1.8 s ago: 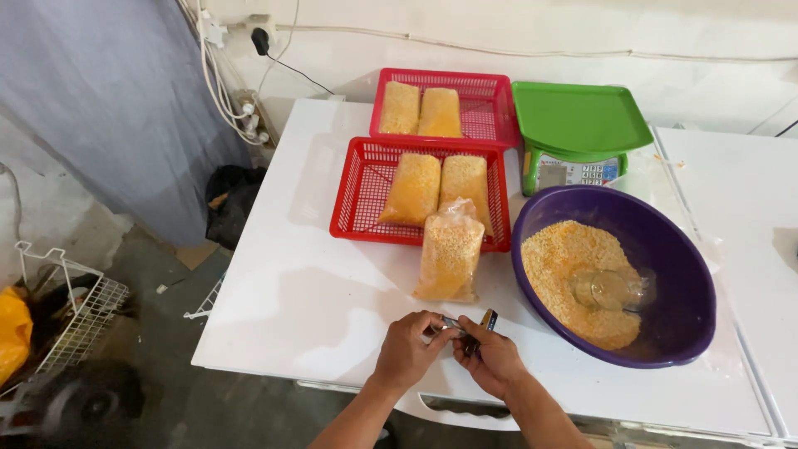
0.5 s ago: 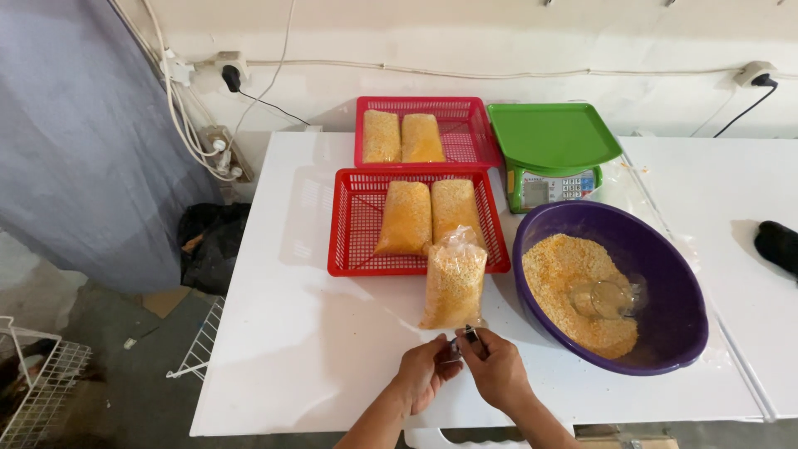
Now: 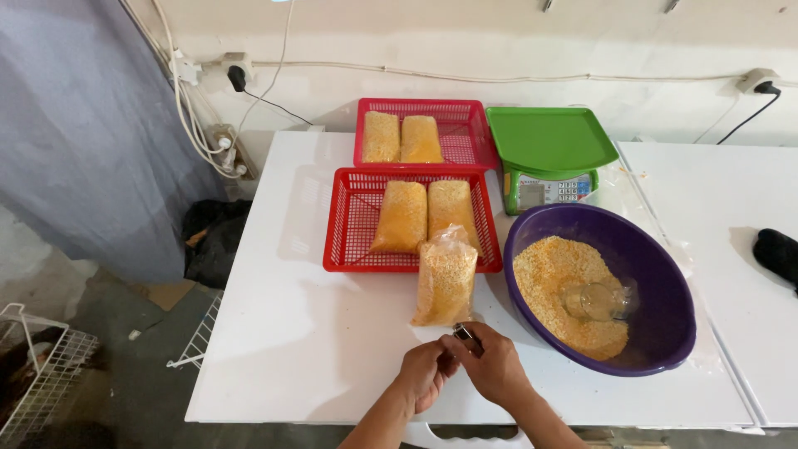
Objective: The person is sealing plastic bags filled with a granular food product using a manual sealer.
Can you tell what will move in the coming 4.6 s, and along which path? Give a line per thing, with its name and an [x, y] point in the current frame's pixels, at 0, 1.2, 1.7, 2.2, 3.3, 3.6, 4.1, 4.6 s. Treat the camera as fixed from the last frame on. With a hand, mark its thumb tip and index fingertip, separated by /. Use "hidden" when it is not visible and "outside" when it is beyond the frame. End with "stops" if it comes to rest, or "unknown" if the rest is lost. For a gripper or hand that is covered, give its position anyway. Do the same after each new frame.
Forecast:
small metal stapler: [466, 337] [475, 344] [447, 347] [477, 352] [448, 377] [428, 376] [420, 392] [432, 399]
small blue staple box: hidden [452, 349] [386, 322] stops
strip of staples: hidden [411, 339] [403, 343] hidden hidden [447, 354] [453, 354] [460, 354]
left hand: [444, 341]/[455, 346] [405, 341]/[411, 332] [403, 350]/[403, 337] [461, 359]/[457, 340] [435, 332]/[454, 331] [418, 327]/[432, 343] [419, 357]/[432, 358] [434, 376]/[449, 358]
right hand: [451, 346]/[460, 327] [458, 350]/[454, 344] [444, 342]/[437, 350] [484, 347]/[471, 351] [462, 391]/[452, 386] [469, 375]/[469, 375] [444, 360]/[436, 344] [462, 350]/[460, 347]

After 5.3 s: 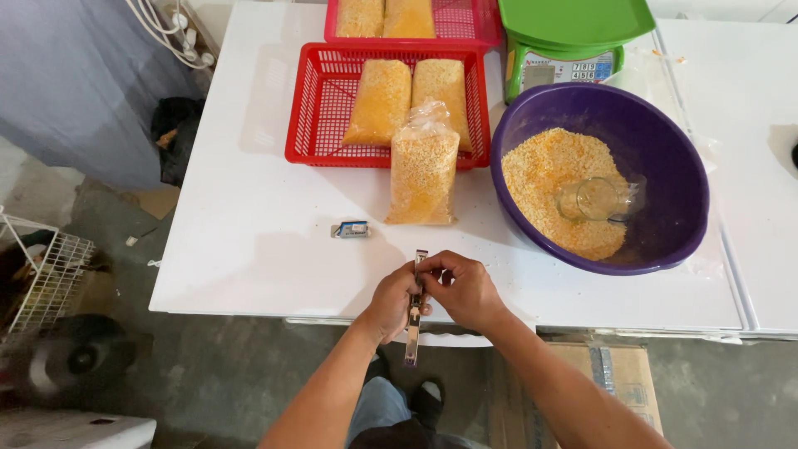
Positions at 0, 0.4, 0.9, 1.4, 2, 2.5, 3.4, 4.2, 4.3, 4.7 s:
small metal stapler: [415, 308] [414, 304] [416, 314] [416, 322] [416, 313] [444, 291] [476, 288] [471, 362] [477, 363] [481, 328]
left hand: [415, 285]/[430, 275] [414, 284]/[430, 269] [411, 281]/[429, 283] [417, 286]/[431, 290] [410, 276]/[423, 276] [438, 276]/[456, 283] [477, 282]/[462, 279] [477, 271]/[467, 292] [477, 274]/[465, 293] [472, 289]/[458, 291]
right hand: [423, 277]/[420, 269] [421, 278]/[416, 266] [438, 283]/[421, 269] [446, 294]/[426, 277] [442, 304]/[429, 262] [454, 273]/[450, 246] [465, 306]/[466, 306] [459, 339]/[449, 365] [468, 334]/[451, 362] [457, 322]/[472, 350]

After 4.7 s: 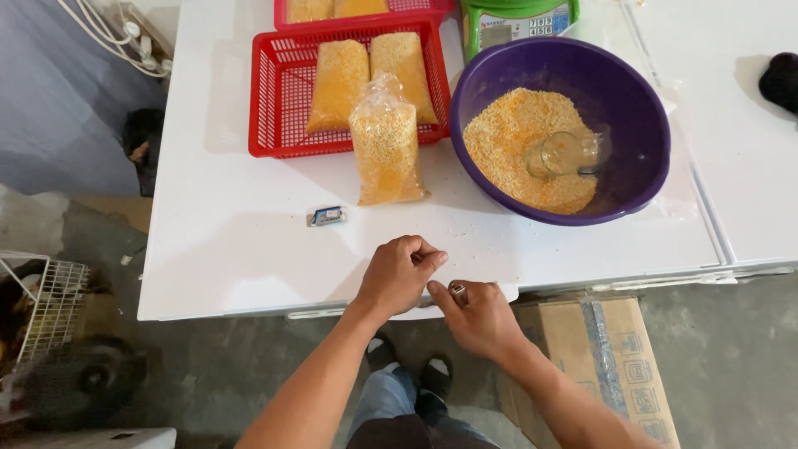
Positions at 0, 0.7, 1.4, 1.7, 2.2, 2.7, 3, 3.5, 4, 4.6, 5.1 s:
small metal stapler: [458, 293] [453, 244] [447, 179] stops
open plastic bag of yellow grain: [385, 146] [382, 143] [389, 169] [398, 177] [390, 161] [390, 161] [389, 164] [389, 157] [389, 154] [393, 164] [391, 168]
left hand: [445, 257]/[433, 261] [394, 168]/[352, 101] [399, 200]/[376, 133] [395, 163]/[385, 153] [367, 135]/[374, 115] [370, 135]/[389, 127] [373, 152]/[384, 135] [360, 147]/[365, 146] [351, 145]/[362, 148] [347, 159]/[338, 168] [401, 217]/[351, 131]
right hand: [435, 290]/[452, 316] [416, 210]/[431, 180] [419, 161]/[404, 147] [419, 148]/[416, 143] [422, 156]/[387, 142] [408, 159]/[395, 147] [419, 154]/[407, 145] [434, 156]/[407, 139] [439, 142]/[417, 136] [449, 143]/[440, 133] [446, 157]/[437, 150]

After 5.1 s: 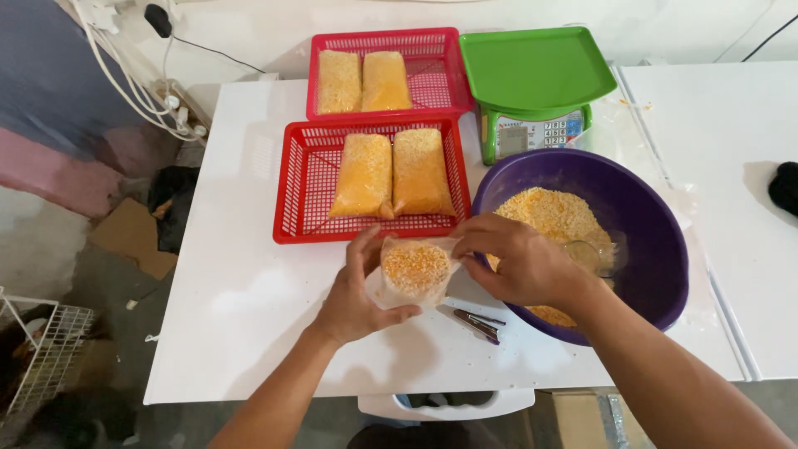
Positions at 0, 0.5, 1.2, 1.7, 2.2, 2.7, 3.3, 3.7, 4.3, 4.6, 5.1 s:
open plastic bag of yellow grain: [414, 269] [420, 262] [415, 271] [417, 269] [418, 269] [417, 265] [415, 257] [413, 249] [410, 242] [411, 248] [406, 250]
left hand: [420, 315]/[375, 226] [420, 301]/[393, 255] [417, 300]/[408, 248] [409, 283]/[410, 242] [403, 292]/[402, 274] [383, 257]/[363, 255] [373, 250]/[373, 246] [401, 281]/[370, 203] [411, 277]/[377, 230] [411, 283]/[391, 242] [408, 286]/[388, 245]
right hand: [470, 264]/[461, 256] [468, 279]/[469, 255] [437, 300]/[431, 255] [452, 272]/[434, 263] [453, 273]/[445, 266] [458, 248]/[456, 239] [470, 253]/[461, 244] [451, 253]/[452, 245] [436, 270]/[447, 227] [443, 271]/[465, 235] [418, 252]/[420, 225]

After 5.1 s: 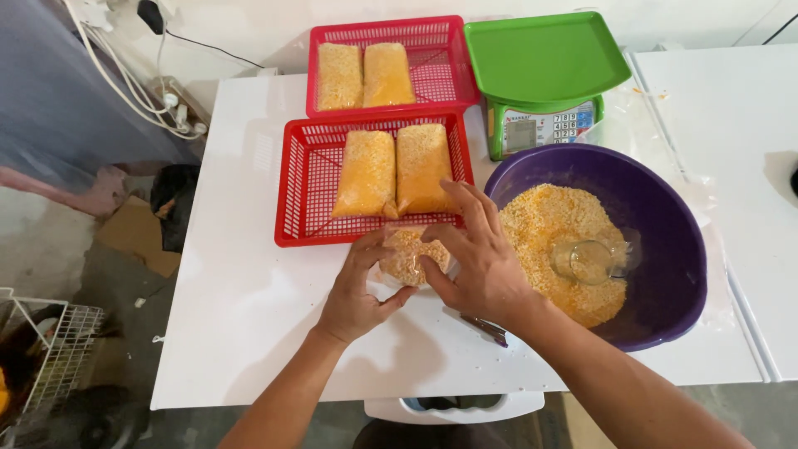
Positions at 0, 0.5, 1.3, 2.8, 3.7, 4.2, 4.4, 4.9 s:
left hand: [415, 292]/[393, 252] [417, 289]/[398, 248] [414, 290]/[400, 245] [419, 286]/[411, 251] [400, 265]/[426, 254] [379, 254]/[388, 241] [377, 260]/[380, 250] [382, 282]/[383, 243]
right hand: [425, 259]/[426, 232] [440, 278]/[437, 270] [459, 274]/[445, 252] [416, 283]/[416, 258] [437, 252]/[429, 237] [474, 251]/[446, 228] [461, 269]/[438, 261] [444, 251]/[445, 243]

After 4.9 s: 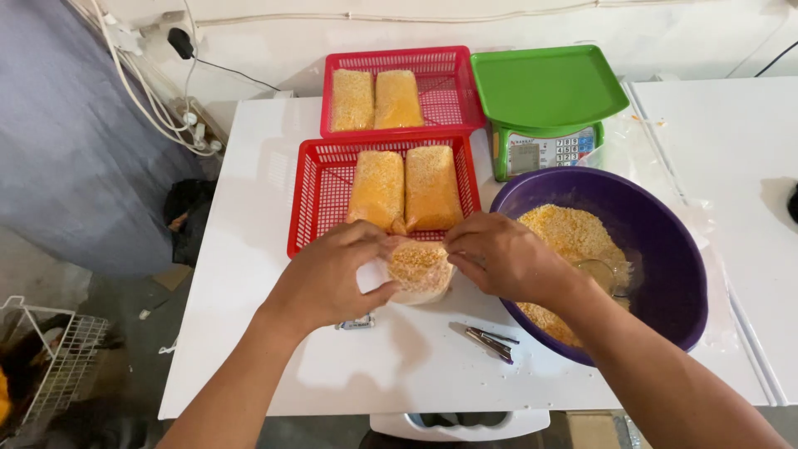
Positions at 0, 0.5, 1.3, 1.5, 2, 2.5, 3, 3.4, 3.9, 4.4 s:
left hand: [393, 287]/[394, 251] [391, 278]/[374, 276] [408, 264]/[410, 244] [397, 258]/[401, 248] [396, 261]/[395, 256] [367, 254]/[370, 249] [389, 283]/[390, 259] [392, 281]/[381, 260] [393, 282]/[373, 272] [393, 281]/[374, 279]
right hand: [453, 260]/[453, 252] [456, 266]/[460, 255] [469, 256]/[470, 245] [474, 248]/[477, 231] [459, 257]/[451, 248] [461, 264]/[454, 260] [461, 268]/[452, 260] [462, 268]/[453, 260] [460, 265]/[452, 257] [467, 252]/[459, 243]

